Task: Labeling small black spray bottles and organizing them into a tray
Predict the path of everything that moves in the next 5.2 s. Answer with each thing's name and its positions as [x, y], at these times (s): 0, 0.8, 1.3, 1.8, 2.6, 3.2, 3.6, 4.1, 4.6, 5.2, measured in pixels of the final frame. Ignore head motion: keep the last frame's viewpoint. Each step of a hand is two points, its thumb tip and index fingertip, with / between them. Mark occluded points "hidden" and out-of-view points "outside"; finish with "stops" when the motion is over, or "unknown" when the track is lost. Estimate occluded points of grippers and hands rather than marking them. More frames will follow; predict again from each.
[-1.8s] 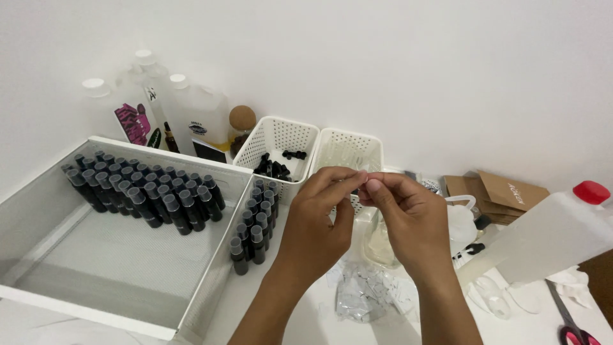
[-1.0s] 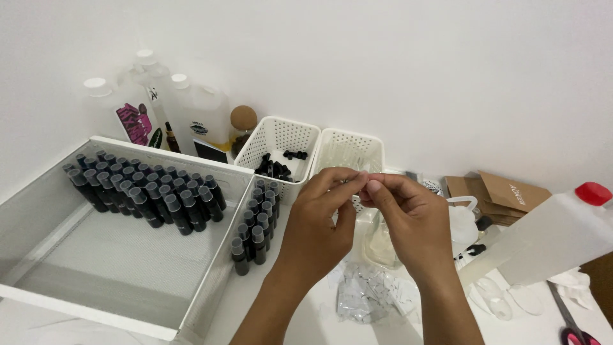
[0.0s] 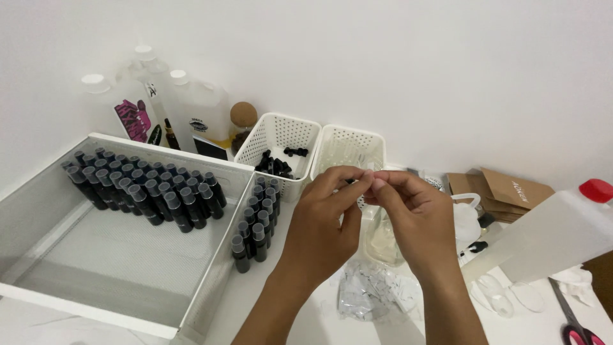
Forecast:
small black spray bottle: [240, 254] [240, 254] [240, 254] [240, 254] [240, 254] [242, 258] [243, 260] [244, 262] [296, 203] [332, 164]
clear label with white lettering: [370, 175] [343, 172] [325, 169] [323, 167] [358, 186] [402, 169] [403, 165] [409, 165] [360, 166] [377, 158]
left hand: [352, 197]/[375, 176] [361, 186]/[367, 184] [322, 168]/[329, 173] [319, 166]/[326, 170] [335, 182]/[348, 182] [279, 196]/[282, 201] [229, 246]/[232, 241] [237, 239]/[234, 235] [280, 173]/[281, 158] [332, 171]/[335, 162]
right hand: [376, 183]/[371, 177] [367, 190]/[364, 185] [362, 217]/[357, 220] [348, 236]/[344, 241] [369, 185]/[351, 203] [408, 172]/[401, 178] [408, 174]/[403, 171] [415, 174]/[410, 170] [345, 216]/[358, 170] [359, 189]/[376, 161]

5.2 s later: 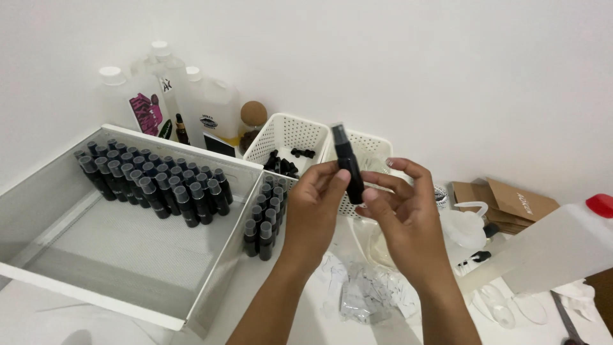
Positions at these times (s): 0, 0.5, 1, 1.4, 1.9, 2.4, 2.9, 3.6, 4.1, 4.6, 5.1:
small black spray bottle: [349, 166] [348, 171] [358, 170] [358, 170] [358, 169] [357, 169] [358, 170] [357, 170] [355, 170] [361, 169] [371, 172]
clear label with white lettering: [390, 162] [379, 179] [366, 180] [361, 182] [359, 183] [358, 183] [360, 184] [359, 185] [358, 186] [359, 187] [363, 192]
left hand: [344, 173]/[347, 164] [333, 173]/[350, 177] [357, 199]/[356, 174] [352, 187]/[356, 174] [350, 182]/[355, 174] [349, 181]/[354, 174] [350, 184]/[355, 175] [350, 183]/[354, 176] [346, 183]/[355, 174] [351, 184]/[359, 175] [355, 186]/[366, 178]
right hand: [371, 191]/[388, 165] [393, 179]/[385, 184] [380, 180]/[371, 181] [374, 183]/[367, 183] [371, 182]/[365, 181] [369, 181]/[364, 181] [369, 183]/[365, 183] [368, 186]/[367, 188] [384, 183]/[376, 187] [368, 188]/[367, 188] [369, 192]/[375, 179]

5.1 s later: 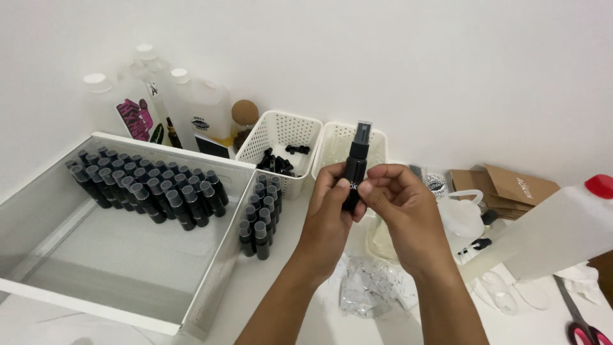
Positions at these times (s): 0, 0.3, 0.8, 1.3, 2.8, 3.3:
small black spray bottle: [356, 166] [363, 167] [361, 167] [378, 166] [380, 172] [362, 194]
clear label with white lettering: [353, 186] hidden hidden hidden [368, 197] hidden
left hand: [344, 180]/[356, 172] [351, 179]/[366, 171] [340, 175]/[364, 168] [357, 179]/[374, 162] [359, 181]/[376, 162] [376, 213]/[365, 186]
right hand: [359, 186]/[365, 173] [364, 188]/[362, 163] [362, 185]/[360, 149] [366, 189]/[365, 146] [381, 195]/[377, 147] [375, 225]/[369, 165]

